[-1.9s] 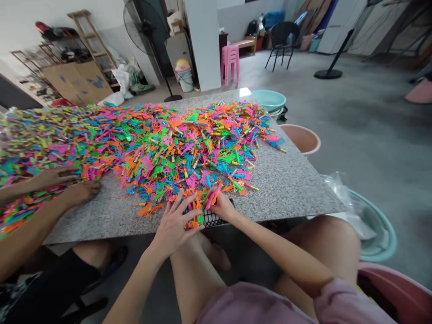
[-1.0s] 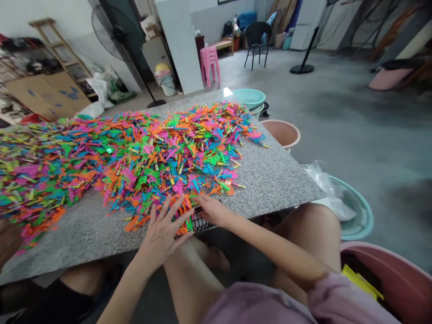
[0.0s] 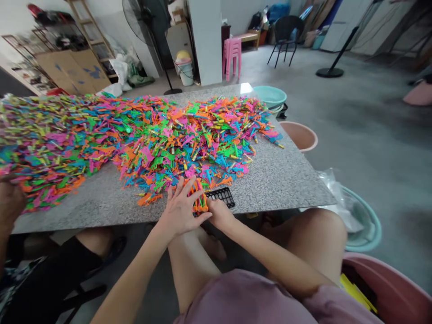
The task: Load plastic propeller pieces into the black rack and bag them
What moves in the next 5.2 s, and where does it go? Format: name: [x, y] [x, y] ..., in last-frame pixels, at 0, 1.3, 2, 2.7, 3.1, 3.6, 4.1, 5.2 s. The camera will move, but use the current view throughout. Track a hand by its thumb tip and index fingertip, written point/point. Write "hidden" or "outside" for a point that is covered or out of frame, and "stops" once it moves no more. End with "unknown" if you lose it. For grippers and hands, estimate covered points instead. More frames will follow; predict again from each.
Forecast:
pink propeller piece: [240, 168] [240, 168] [249, 172] [208, 202] [209, 198] [209, 198] [209, 198] hidden
orange and pink propeller piece: hidden hidden [240, 169] [240, 169] [237, 170] [250, 170] [263, 176] [205, 189]
left hand: [207, 214]/[205, 192] [206, 207]/[210, 190] [208, 210]/[209, 196] [211, 211]/[212, 193] [212, 206]/[211, 196] [209, 206]/[209, 196] [206, 208]/[208, 198] [207, 206]/[213, 195]
right hand: [206, 213]/[204, 210] [203, 193]/[196, 191] [241, 179]/[242, 177] [209, 211]/[206, 208] [240, 168]/[233, 166] [248, 177]/[251, 174] [254, 187]/[253, 186] [204, 190]/[201, 188]

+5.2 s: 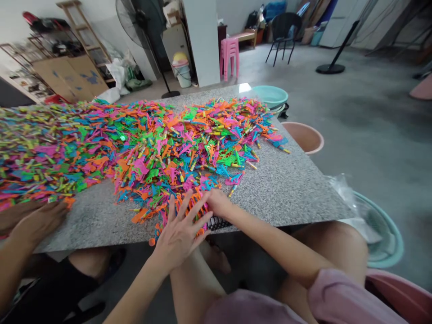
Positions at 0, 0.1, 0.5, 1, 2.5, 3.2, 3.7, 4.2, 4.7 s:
black plastic rack: [213, 222] [214, 222] [212, 232] [216, 221] [215, 214] [216, 222] [217, 219] [217, 221] [219, 224]
pink propeller piece: hidden hidden [237, 187] [233, 188] [207, 225] hidden hidden hidden hidden
pink and blue propeller piece: hidden hidden hidden hidden hidden [235, 180] [231, 175] [246, 180] [230, 190]

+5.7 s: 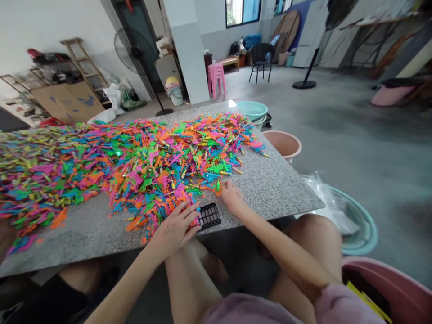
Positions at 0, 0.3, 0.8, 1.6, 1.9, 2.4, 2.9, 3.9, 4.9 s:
orange and green propeller piece: [218, 188] [228, 193] [204, 216] [197, 221] [197, 221] hidden hidden hidden hidden
blue propeller piece: hidden hidden hidden [212, 189] [223, 191] [199, 211] [196, 208] hidden hidden
left hand: [199, 227]/[201, 218] [197, 231]/[198, 215] [197, 229]/[199, 204] [199, 229]/[203, 214] [198, 228]/[201, 216] [193, 229]/[197, 220] [195, 228]/[200, 222] [194, 230]/[198, 217] [198, 235]/[199, 205]
right hand: [221, 199]/[216, 194] [236, 203]/[235, 203] [203, 224]/[201, 218] [220, 198]/[217, 200] [231, 201]/[232, 196] [201, 213]/[198, 210] [198, 210]/[195, 208] [194, 180]/[192, 178] [215, 214]/[213, 210]

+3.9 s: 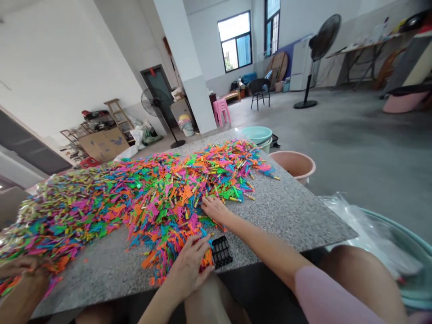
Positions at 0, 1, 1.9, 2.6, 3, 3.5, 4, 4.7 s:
black plastic rack: [218, 253] [217, 251] [216, 244] [217, 244] [217, 247] stops
orange and green propeller piece: hidden [229, 237] [220, 256] [211, 255] [210, 254] [210, 254] [210, 254] hidden
blue and orange propeller piece: hidden hidden hidden hidden hidden [240, 233] [211, 235] [208, 233]
left hand: [210, 265]/[213, 249] [214, 270]/[213, 235] [216, 257]/[211, 231] [213, 257]/[216, 244] [215, 257]/[212, 252] [213, 260]/[213, 252] [211, 259]/[212, 249] [210, 255]/[214, 244]
right hand: [208, 208]/[205, 205] [231, 244]/[229, 240] [222, 261]/[220, 262] [219, 258]/[215, 250] [226, 229]/[221, 226] [230, 221]/[231, 223] [213, 237]/[211, 237] [212, 240]/[211, 239]

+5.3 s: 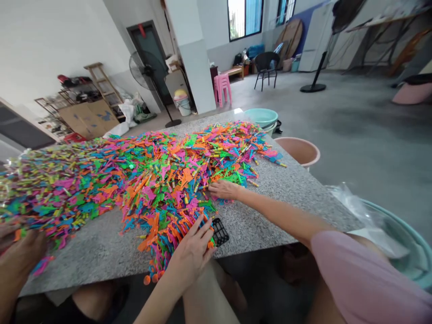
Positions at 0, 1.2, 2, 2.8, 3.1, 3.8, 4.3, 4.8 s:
green and blue propeller piece: hidden hidden [232, 207] [209, 224] [207, 220] hidden hidden hidden
green and orange propeller piece: hidden hidden hidden hidden hidden [221, 229] [209, 235] [211, 235]
left hand: [214, 244]/[217, 238] [216, 250]/[219, 234] [209, 253]/[218, 236] [206, 250]/[216, 238] [215, 257]/[216, 239] [214, 249]/[215, 235] [217, 243]/[217, 230] [216, 250]/[217, 239]
right hand: [214, 194]/[213, 195] [225, 231]/[218, 229] [225, 220]/[225, 219] [210, 226]/[203, 221] [214, 219]/[208, 212] [220, 242]/[221, 241] [221, 236]/[216, 229] [244, 206]/[242, 204]

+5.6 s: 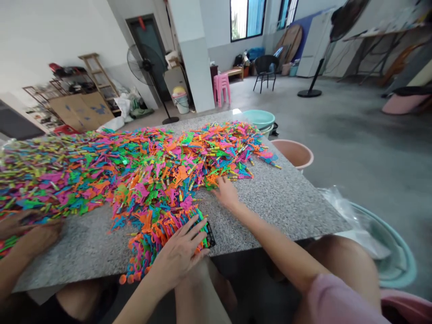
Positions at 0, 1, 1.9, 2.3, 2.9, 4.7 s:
black plastic rack: [208, 235] [209, 235] [210, 239] [208, 235] [216, 244] hidden
orange and green propeller piece: [213, 182] [235, 217] [207, 236] [204, 229] [204, 229] hidden
left hand: [207, 250]/[208, 238] [207, 248]/[208, 241] [207, 246]/[212, 224] [206, 246]/[211, 229] [210, 260]/[219, 247] unknown
right hand: [211, 197]/[210, 189] [236, 211]/[233, 212] [213, 244]/[209, 239] [223, 198]/[222, 192] [234, 218]/[231, 217] [329, 226]/[329, 225]

